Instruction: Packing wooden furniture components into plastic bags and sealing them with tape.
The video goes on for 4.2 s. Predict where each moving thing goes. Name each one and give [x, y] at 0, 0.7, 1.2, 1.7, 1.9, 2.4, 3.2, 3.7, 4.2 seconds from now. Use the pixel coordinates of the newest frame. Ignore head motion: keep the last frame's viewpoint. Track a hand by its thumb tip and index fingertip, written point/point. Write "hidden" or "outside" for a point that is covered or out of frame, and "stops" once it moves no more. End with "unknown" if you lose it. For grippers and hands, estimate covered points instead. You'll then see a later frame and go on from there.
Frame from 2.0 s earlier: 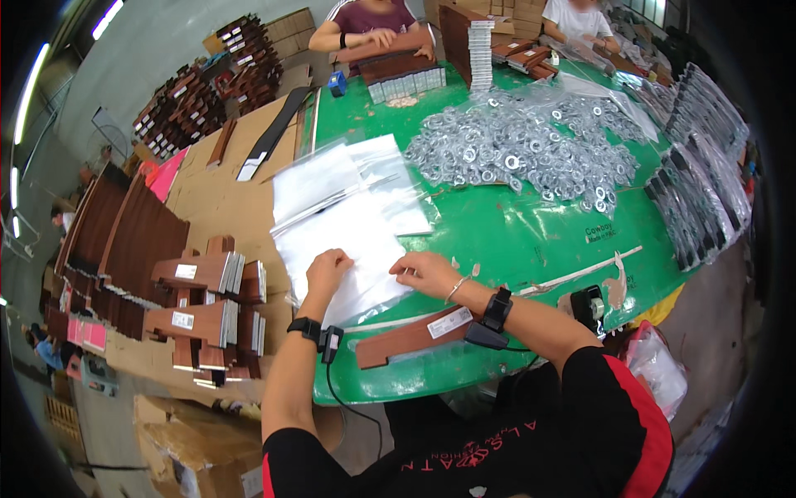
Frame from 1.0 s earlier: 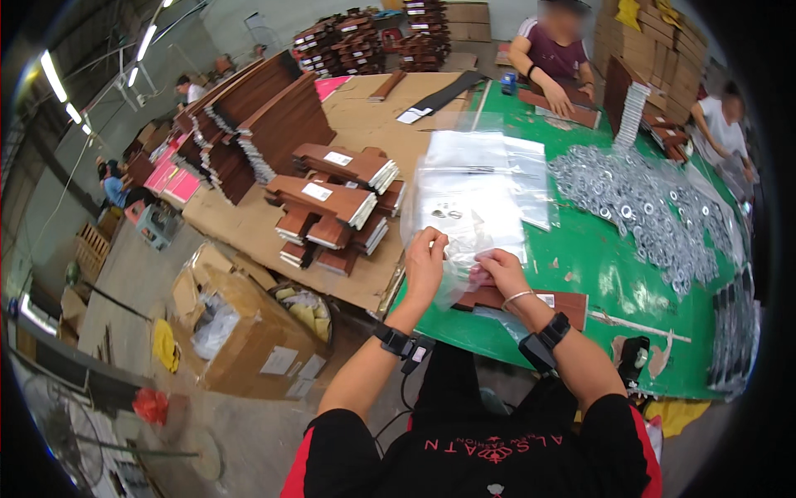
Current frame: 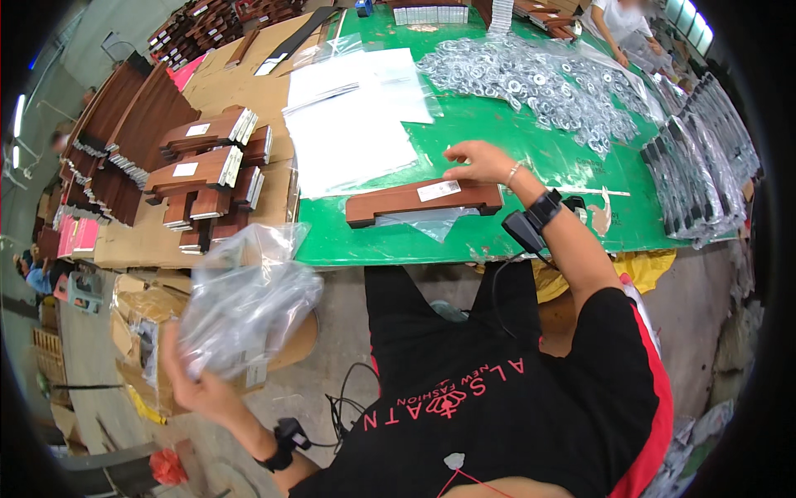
clear plastic bag with printed symbols: [249, 303] [432, 281] [221, 176] [399, 120] [420, 166] [423, 193] [442, 190] [433, 185] [441, 191]
brown wooden component with white label: [423, 202] [416, 217] [452, 162] [534, 203] [518, 238] [435, 207] [443, 185] [439, 177] [435, 158]
left hand: [201, 344]/[186, 322] [421, 235]/[425, 243] [107, 164]/[121, 127] [448, 112]/[429, 78] [463, 201]/[453, 158] [503, 267]/[524, 236] [501, 284]/[509, 246] [463, 274]/[472, 243] [455, 272]/[458, 235]
right hand: [443, 175]/[445, 154] [451, 227]/[444, 189] [467, 204]/[468, 159] [525, 245]/[523, 206] [511, 257]/[494, 242] [457, 251]/[447, 243] [434, 219]/[437, 190] [456, 240]/[466, 183] [487, 233]/[496, 191]

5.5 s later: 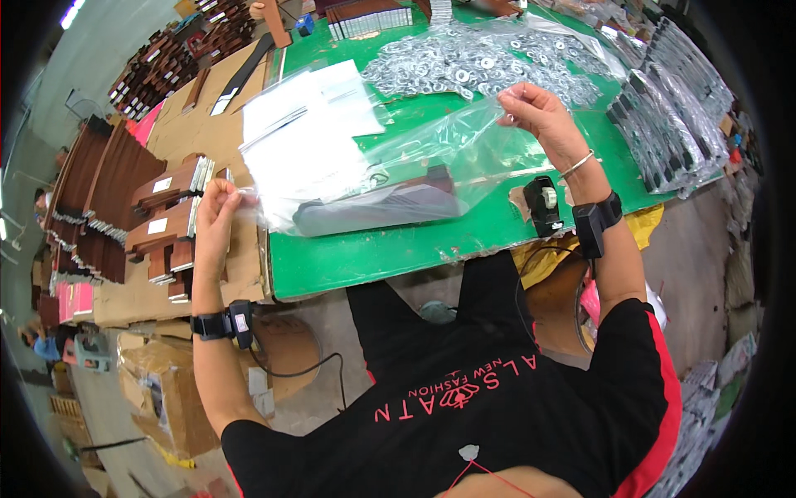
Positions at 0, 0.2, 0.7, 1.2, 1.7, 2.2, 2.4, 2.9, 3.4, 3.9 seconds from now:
clear plastic bag with printed symbols: [386, 174] [366, 189] [368, 192] [371, 190] [367, 203] [377, 200] [379, 196] [384, 185] stops
brown wooden component with white label: [379, 205] [367, 220] [369, 199] [368, 200] [358, 212] [355, 208] stops
left hand: [236, 193]/[234, 195] [234, 214]/[230, 199] [255, 244]/[250, 214] [256, 246]/[221, 206] [311, 255]/[284, 214] [306, 249]/[280, 210] [305, 241]/[287, 208] [295, 229]/[295, 221] stops
right hand: [502, 101]/[497, 105] [492, 90]/[482, 96] [504, 109]/[489, 115] [450, 183]/[427, 152] [432, 195]/[416, 166] [477, 152]/[457, 152] [510, 129]/[476, 140] [485, 158]/[471, 131] [490, 144]/[489, 129] [456, 158]/[451, 141]

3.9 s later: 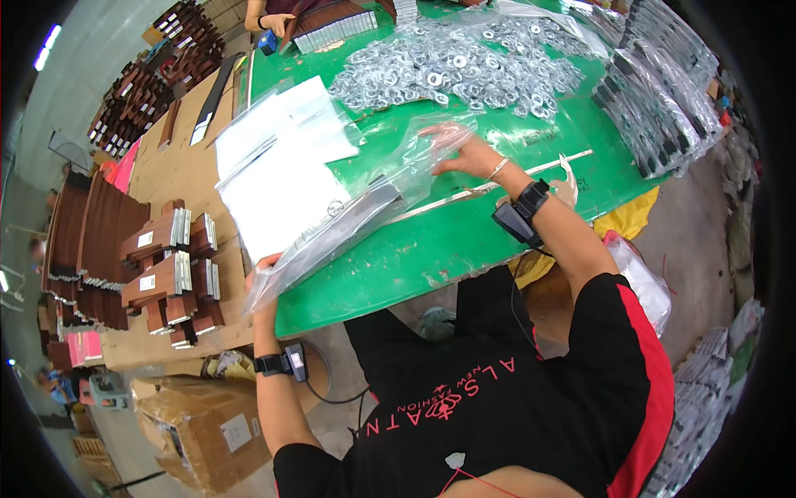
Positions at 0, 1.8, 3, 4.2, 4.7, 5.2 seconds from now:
clear plastic bag with printed symbols: [361, 209] [365, 256] [390, 251] [382, 266] [378, 264] [385, 258]
small packet of metal washers: hidden hidden [515, 102] [440, 232] [348, 277] [348, 277]
left hand: [282, 263]/[281, 256] [283, 292]/[284, 279] [465, 255]/[478, 220] [474, 263]/[486, 248] [414, 286]/[421, 278] [404, 234]/[408, 218]
right hand: [439, 172]/[431, 153] [459, 208]/[455, 209] [501, 104]/[515, 103] [439, 230]/[424, 235] [431, 240]/[411, 237] [462, 174]/[440, 185]

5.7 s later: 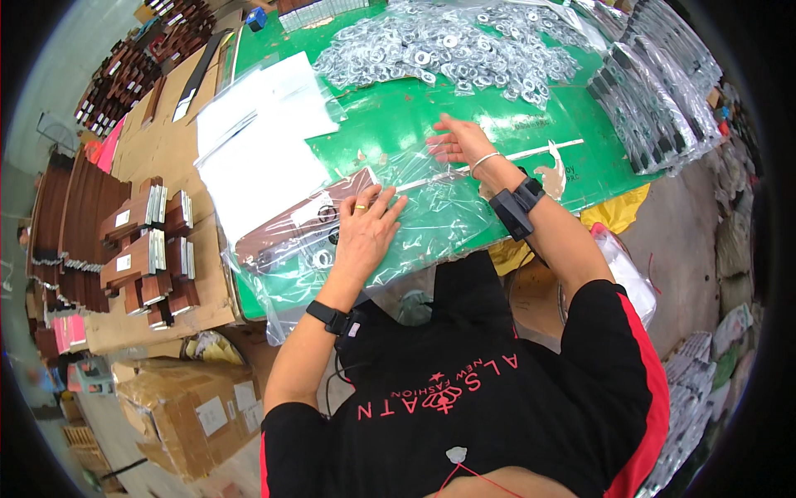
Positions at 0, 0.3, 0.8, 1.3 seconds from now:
left hand: [396, 225]/[405, 198] [397, 226]/[406, 199] [398, 206]/[402, 179] [397, 195]/[389, 191]
right hand: [437, 115]/[431, 126] [420, 133]/[431, 122] [420, 127]/[444, 111] [419, 142]/[425, 144]

